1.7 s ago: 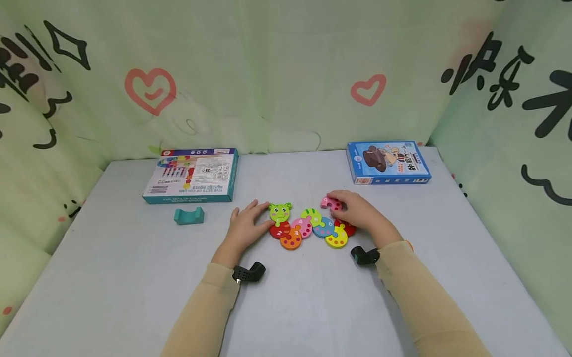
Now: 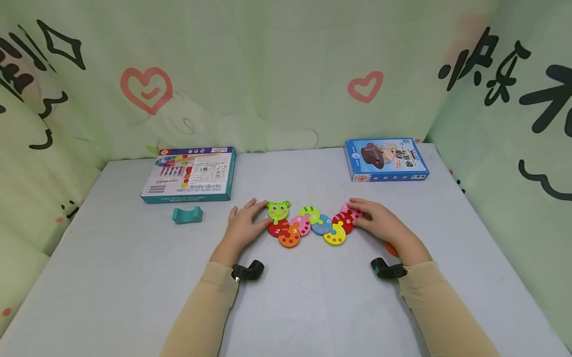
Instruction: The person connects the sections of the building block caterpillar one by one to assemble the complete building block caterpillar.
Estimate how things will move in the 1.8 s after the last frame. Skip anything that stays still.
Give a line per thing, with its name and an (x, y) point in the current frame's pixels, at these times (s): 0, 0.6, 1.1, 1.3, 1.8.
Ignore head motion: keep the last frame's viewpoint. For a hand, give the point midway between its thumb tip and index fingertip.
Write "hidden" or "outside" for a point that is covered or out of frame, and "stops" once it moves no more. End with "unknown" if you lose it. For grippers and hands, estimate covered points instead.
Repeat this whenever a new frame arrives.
orange caterpillar tail block: (394, 248) (394, 248) (393, 239) (388, 234) hidden
right hand: (355, 211) (386, 231) (388, 235) (385, 230) unknown

